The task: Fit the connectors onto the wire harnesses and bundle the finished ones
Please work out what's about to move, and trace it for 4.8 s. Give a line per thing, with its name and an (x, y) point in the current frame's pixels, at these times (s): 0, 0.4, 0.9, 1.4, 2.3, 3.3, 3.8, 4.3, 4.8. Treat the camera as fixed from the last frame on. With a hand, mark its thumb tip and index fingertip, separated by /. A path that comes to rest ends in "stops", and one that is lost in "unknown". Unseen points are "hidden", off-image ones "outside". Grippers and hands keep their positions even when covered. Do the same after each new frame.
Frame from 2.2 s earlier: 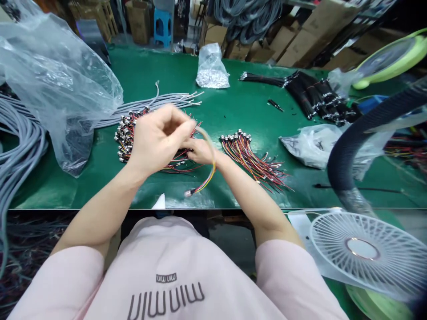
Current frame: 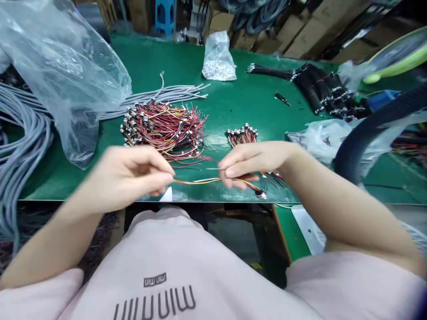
multicolored wire harness with metal plug: (217, 180) (203, 171) (208, 171) (206, 171) (203, 170) (201, 179) (199, 181) stops
thin pick tool with black handle: (217, 169) (225, 157) (198, 182) (194, 182) (192, 171) (198, 171) (198, 169) (196, 169) hidden
left hand: (181, 187)/(174, 185) (189, 176)/(187, 177) (189, 179)/(190, 179) (187, 178)/(189, 178) (184, 167)/(185, 166) (192, 168)/(194, 166) (193, 169)/(191, 168) stops
right hand: (227, 174)/(232, 186) (219, 161)/(211, 161) (204, 185)/(194, 183) (198, 183)/(191, 183) (196, 175)/(193, 176) (201, 172)/(194, 171) (201, 171)/(196, 172) (202, 172)/(194, 169) (202, 171)/(194, 168)

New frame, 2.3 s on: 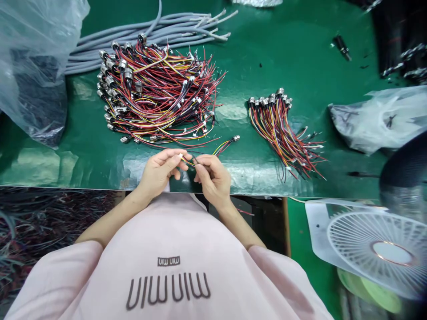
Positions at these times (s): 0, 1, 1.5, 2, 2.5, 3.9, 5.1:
multicolored wire harness with metal plug: (209, 160) (205, 171) (202, 174) (202, 177) (202, 178) (200, 180) (206, 178)
left hand: (184, 156)/(185, 153) (195, 156)/(197, 152) (196, 158)/(193, 155) (197, 158)/(195, 156) (200, 157)/(195, 156) (201, 158)/(195, 158) (198, 158)/(197, 154)
right hand: (199, 166)/(195, 166) (206, 163)/(197, 160) (206, 161)/(199, 161) (207, 162)/(197, 156) (208, 161)/(197, 154) (207, 161)/(200, 163) (204, 157)/(196, 161)

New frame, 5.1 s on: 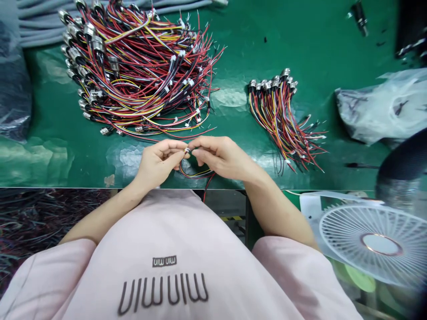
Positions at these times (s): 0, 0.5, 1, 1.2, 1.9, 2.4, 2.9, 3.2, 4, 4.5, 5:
left hand: (188, 153)/(187, 148) (187, 156)/(183, 143) (182, 156)/(182, 140) (179, 160)/(182, 142) (186, 149)/(184, 152) (189, 147)/(185, 152) (188, 151)/(186, 156) (188, 152)/(185, 158) (184, 155)/(185, 156) (182, 155)/(183, 158) (182, 152)/(182, 159)
right hand: (194, 152)/(186, 156) (189, 151)/(187, 158) (188, 150)/(188, 157) (187, 151)/(187, 156) (196, 144)/(185, 144) (197, 147)/(184, 145) (198, 151)/(190, 156) (197, 151)/(185, 156) (192, 151)/(190, 157) (192, 150)/(191, 154) (191, 149)/(190, 153)

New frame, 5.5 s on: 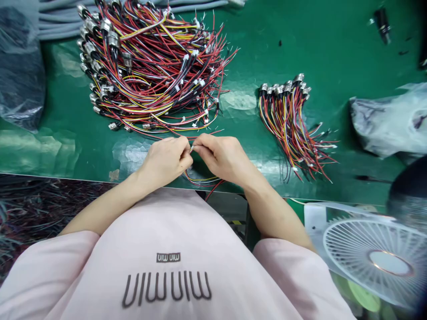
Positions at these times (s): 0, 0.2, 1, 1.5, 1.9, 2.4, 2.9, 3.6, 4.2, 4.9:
multicolored wire harness with metal plug: (202, 180) (202, 181) (194, 175) (198, 171) (200, 171) (199, 170) (199, 172) (198, 170) (183, 172) (175, 173)
thin pick tool with black handle: hidden hidden hidden hidden hidden hidden hidden (202, 136) (212, 138) (232, 148)
large clear plastic bag of dark small parts: (20, 62) (20, 62) (20, 62) (20, 62) (20, 62) (20, 62) (20, 62) (20, 62) (20, 62) outside
left hand: (184, 154)/(185, 157) (185, 153)/(183, 158) (181, 144)/(176, 143) (180, 141)/(179, 140) (180, 140)/(181, 134) (179, 142)/(173, 139) (181, 143)/(175, 139) (166, 139)/(164, 136) (146, 149)/(149, 144) (140, 152)/(145, 147)
right hand: (196, 148)/(193, 151) (196, 148)/(192, 152) (185, 140)/(183, 146) (180, 145)/(181, 148) (178, 143)/(178, 146) (179, 142)/(177, 147) (180, 144)/(176, 149) (207, 132)/(209, 139) (204, 142)/(200, 138) unknown

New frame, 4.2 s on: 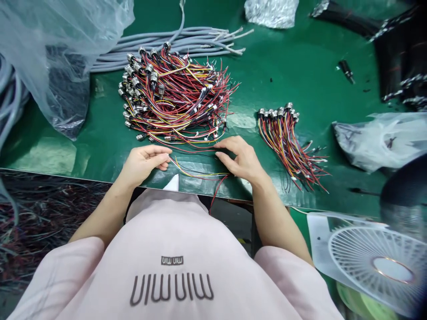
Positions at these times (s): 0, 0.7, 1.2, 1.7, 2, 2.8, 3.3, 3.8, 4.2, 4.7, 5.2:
multicolored wire harness with metal plug: (200, 176) (196, 175) (185, 169) (194, 167) (190, 167) (193, 166) (198, 156) (207, 169) (219, 174) (233, 185) (235, 186)
thin pick tool with black handle: (219, 150) (236, 159) stops
large clear plastic bag of dark small parts: (63, 55) outside (33, 2) (61, 16) stops
left hand: (170, 155)/(170, 151) (166, 157)/(168, 154) (163, 154)/(168, 151) (164, 145)/(168, 142) (168, 146)/(166, 142) (163, 150)/(162, 145) (155, 149)/(158, 145) (223, 148)/(225, 138) (221, 132)/(216, 156) (246, 176)/(219, 193) (251, 177)/(219, 194)
right hand: (217, 152)/(212, 148) outside unknown

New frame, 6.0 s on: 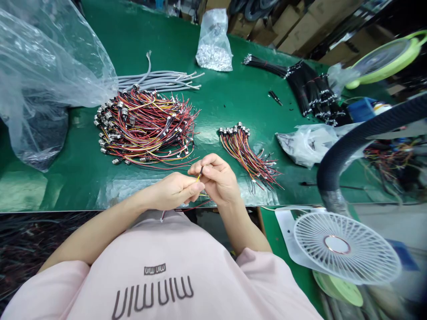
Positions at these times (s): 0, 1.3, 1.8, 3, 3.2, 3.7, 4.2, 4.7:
multicolored wire harness with metal plug: (197, 195) (197, 194) (197, 195) (198, 194) (195, 194) (194, 187) (196, 179) (187, 193)
left hand: (208, 184)/(189, 204) (205, 176)/(200, 186) (204, 178)/(200, 180) (171, 198)/(170, 193) (157, 220)/(166, 213) (159, 210)/(164, 208) (170, 183)/(174, 187) (167, 183)/(169, 184)
right hand: (202, 168)/(204, 165) (199, 165)/(204, 157) (197, 166)/(202, 152) (199, 153)/(199, 155) (200, 149)/(203, 152) (203, 143)/(206, 146) (204, 172)/(204, 174) (181, 192)/(178, 196)

